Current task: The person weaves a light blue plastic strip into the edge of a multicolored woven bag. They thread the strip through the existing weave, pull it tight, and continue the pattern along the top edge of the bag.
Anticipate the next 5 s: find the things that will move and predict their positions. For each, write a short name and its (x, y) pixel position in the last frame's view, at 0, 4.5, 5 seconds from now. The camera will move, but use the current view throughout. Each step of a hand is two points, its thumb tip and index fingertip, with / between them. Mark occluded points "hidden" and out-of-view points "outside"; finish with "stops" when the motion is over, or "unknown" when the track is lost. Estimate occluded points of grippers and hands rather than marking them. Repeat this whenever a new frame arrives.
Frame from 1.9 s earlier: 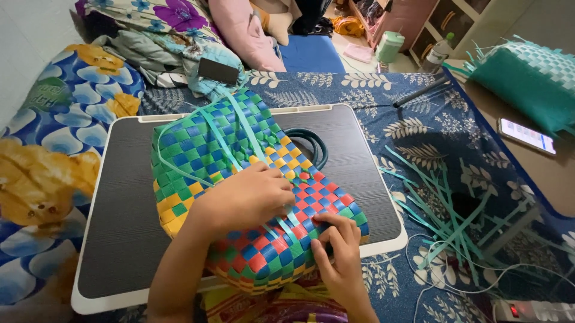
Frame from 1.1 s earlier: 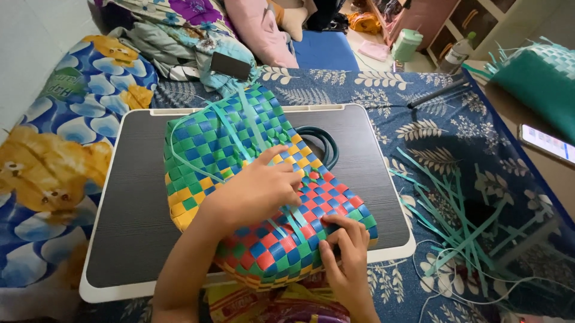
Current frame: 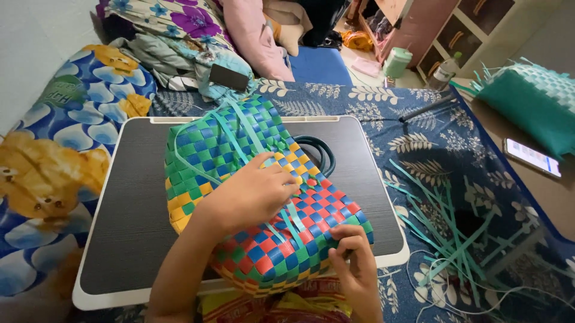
right hand: (334, 248)/(338, 255) (306, 188)/(308, 175) (303, 190)/(307, 178)

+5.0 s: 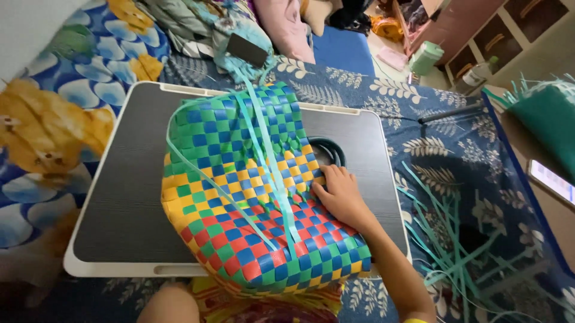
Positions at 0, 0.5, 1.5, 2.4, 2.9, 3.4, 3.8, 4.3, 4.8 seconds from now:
multicolored woven bag: (254, 188) (264, 193) (252, 197) (273, 186) stops
bunch of teal plastic strips: (271, 166) (271, 166) (250, 154) (254, 170) (326, 144) (358, 128) (375, 121) (373, 120) (367, 103)
right hand: (312, 184)/(318, 171) (305, 159)/(308, 143) (239, 185)/(251, 137) (244, 188)/(236, 176) (306, 143)/(292, 163) (349, 123)/(337, 142) (368, 118)/(355, 139) (364, 120)/(350, 145) (349, 120)/(320, 104)

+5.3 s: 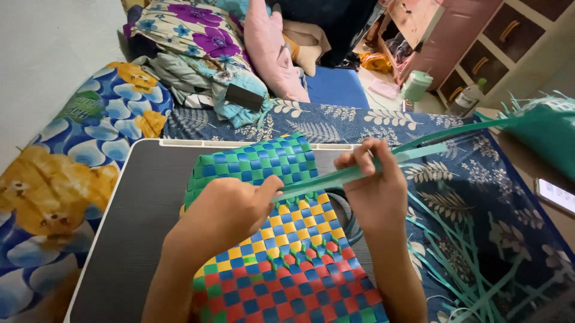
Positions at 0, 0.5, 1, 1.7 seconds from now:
bunch of teal plastic strips: (373, 165) (383, 170) (382, 185) (299, 191)
left hand: (272, 200)/(271, 192) (260, 196)/(255, 194) (273, 222)/(255, 207) (284, 212)/(268, 200)
right hand: (382, 144)/(368, 151) (448, 138)/(438, 144) (455, 145)/(438, 156) (313, 194)/(320, 172)

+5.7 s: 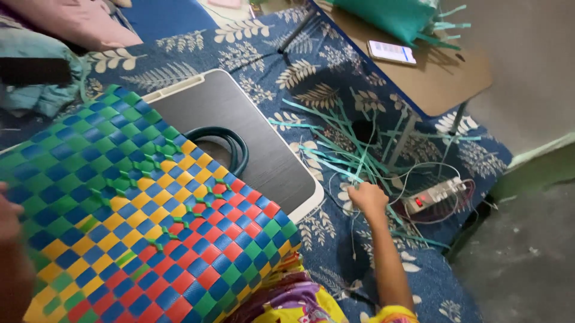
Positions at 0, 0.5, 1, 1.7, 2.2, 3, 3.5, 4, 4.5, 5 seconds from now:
multicolored woven bag: (139, 215) (130, 222) stops
light blue plastic strip: (359, 170) (215, 175) (140, 294) (187, 238) (267, 215) (238, 272) (257, 271) (239, 269) (229, 284) (236, 291)
left hand: (10, 211)/(26, 192) (39, 209)/(47, 210) (137, 266)/(144, 206) (97, 269)/(104, 275) (110, 265)/(138, 246) (190, 271)/(200, 258) (201, 289)/(188, 277) (186, 299)/(173, 277) (188, 294)/(163, 298) (171, 308)/(166, 294)
right hand: (354, 190)/(362, 198) (244, 190)/(249, 201) (189, 266)/(184, 267) (297, 216)/(293, 207) (393, 220)/(409, 200) (243, 293)/(245, 255) (283, 257)/(256, 261) (283, 271)/(274, 265) (190, 297)/(186, 285) (186, 304)/(190, 271)

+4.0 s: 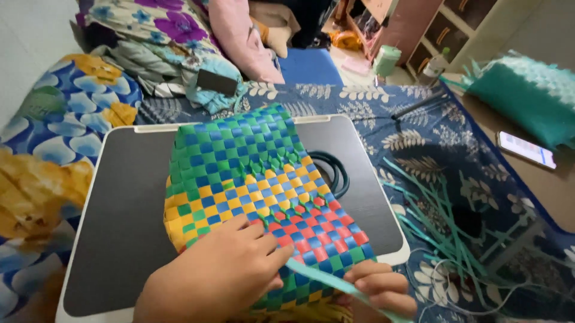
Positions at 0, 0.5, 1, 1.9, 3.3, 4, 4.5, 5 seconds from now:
light blue plastic strip: (337, 283) (327, 290) (337, 297) (332, 309) (319, 302) (299, 299) (300, 294) (299, 286)
left hand: (285, 285)/(282, 262) (286, 282)/(266, 275) (277, 283)/(278, 270) (258, 221)/(264, 208) (187, 133)/(196, 124) (173, 144)/(184, 133) stops
right hand: (379, 305)/(370, 296) (305, 279)/(303, 268) (305, 281)/(308, 260) (291, 270)/(287, 268) (284, 259)/(273, 248) (286, 278)/(284, 278) (291, 288)/(290, 290) (285, 276)/(284, 271)

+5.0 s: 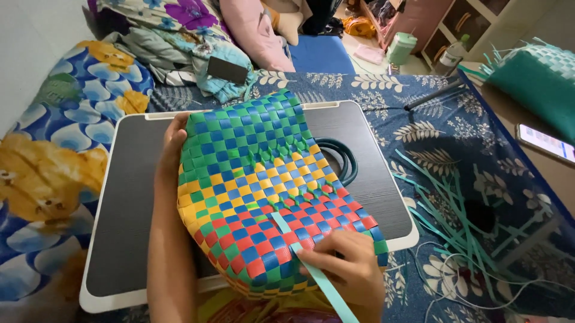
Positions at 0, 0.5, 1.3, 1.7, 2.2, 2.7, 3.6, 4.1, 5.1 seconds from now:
light blue plastic strip: (313, 269) (305, 260) (302, 253) (298, 255) (299, 254) (299, 252) (304, 246) (304, 245) (294, 237)
left hand: (185, 130)/(197, 116) (184, 130)/(198, 116) (184, 131)/(199, 117) (184, 131)/(199, 117) (185, 129)/(199, 117) (186, 131)/(199, 119) (267, 206)/(280, 192) (273, 208)/(288, 182) (240, 122)/(232, 100)
right hand: (299, 260)/(298, 254) (301, 257)/(300, 253) (297, 270)/(300, 263) (290, 273)/(302, 272) (290, 281)/(302, 271) (295, 250)/(296, 245) (319, 281)/(322, 277) (321, 282)/(324, 277) (292, 266)/(297, 262)

